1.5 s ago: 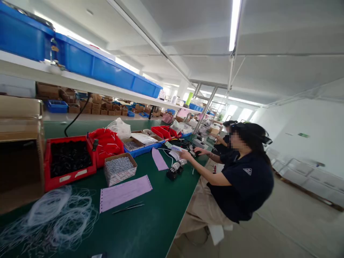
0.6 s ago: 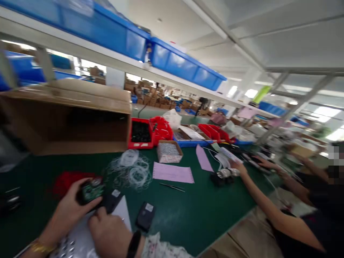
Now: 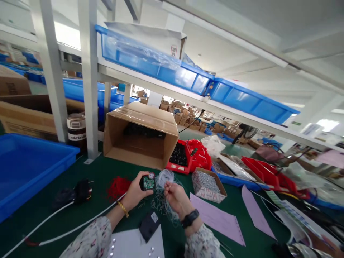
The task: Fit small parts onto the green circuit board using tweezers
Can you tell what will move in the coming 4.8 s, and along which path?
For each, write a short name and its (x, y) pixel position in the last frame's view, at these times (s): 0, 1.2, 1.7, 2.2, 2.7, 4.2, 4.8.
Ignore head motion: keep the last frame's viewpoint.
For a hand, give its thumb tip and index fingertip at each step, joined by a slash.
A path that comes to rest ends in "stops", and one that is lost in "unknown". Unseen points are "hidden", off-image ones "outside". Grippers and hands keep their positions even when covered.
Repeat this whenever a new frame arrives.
black housing with green circuit board: (148, 182) (151, 181) (150, 184) (150, 184) (152, 183) (151, 184) (153, 187)
right hand: (166, 184)/(169, 183) (162, 176)/(161, 177) (152, 184)/(149, 185) (152, 184)/(151, 185) (152, 185)/(154, 173) (156, 178)/(159, 173) (151, 186)/(152, 184)

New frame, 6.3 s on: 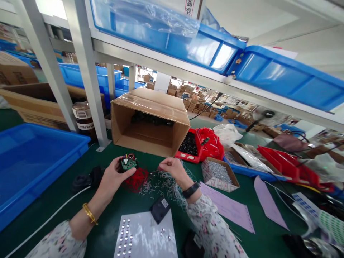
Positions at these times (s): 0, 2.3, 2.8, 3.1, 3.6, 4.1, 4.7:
black housing with green circuit board: (128, 163) hidden hidden hidden (157, 180) (157, 178) (162, 181)
thin red sealing ring: (158, 169) hidden hidden (207, 178) (158, 184) (161, 170) (165, 172)
right hand: (159, 166)/(160, 167) (259, 243)/(259, 242) (256, 206)/(260, 207) (209, 182)/(213, 183) (164, 184)/(165, 185) (167, 170)/(168, 172) (168, 171)/(169, 172)

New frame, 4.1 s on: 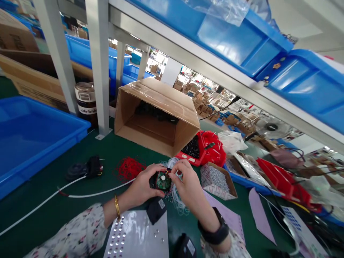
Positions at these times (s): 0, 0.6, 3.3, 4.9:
left hand: (167, 197)/(166, 171) (166, 199)/(166, 169) (153, 178)/(155, 165) unknown
right hand: (173, 173)/(174, 176) (173, 174)/(175, 176) (163, 182)/(163, 170) unknown

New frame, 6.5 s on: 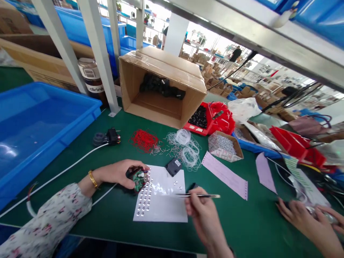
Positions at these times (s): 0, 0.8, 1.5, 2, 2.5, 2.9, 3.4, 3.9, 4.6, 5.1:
black housing with green circuit board: (138, 178) (137, 179) (138, 179) (138, 178) (142, 167) (157, 169) stops
metal tweezers: (198, 195) (168, 180) (168, 179) (168, 180) (173, 187) (180, 182) (178, 183) (177, 182) (180, 181) (181, 182)
small silver disc: hidden hidden hidden hidden (157, 175) (167, 171) (162, 174) (158, 174) (158, 173) (157, 172)
left hand: (137, 188)/(148, 170) (136, 189)/(143, 177) (136, 187)/(144, 175) (136, 188)/(144, 175) (143, 185)/(143, 157) (159, 189)/(159, 161) (161, 188)/(160, 164) (161, 186)/(159, 163) (161, 183)/(160, 162) (161, 182)/(160, 161)
right hand: (194, 192)/(194, 195) (162, 176)/(162, 179) (161, 176)/(161, 181) (160, 178)/(163, 180) (169, 180)/(172, 179) (179, 176)/(179, 177) (174, 177)/(177, 178) (173, 176)/(175, 177) stops

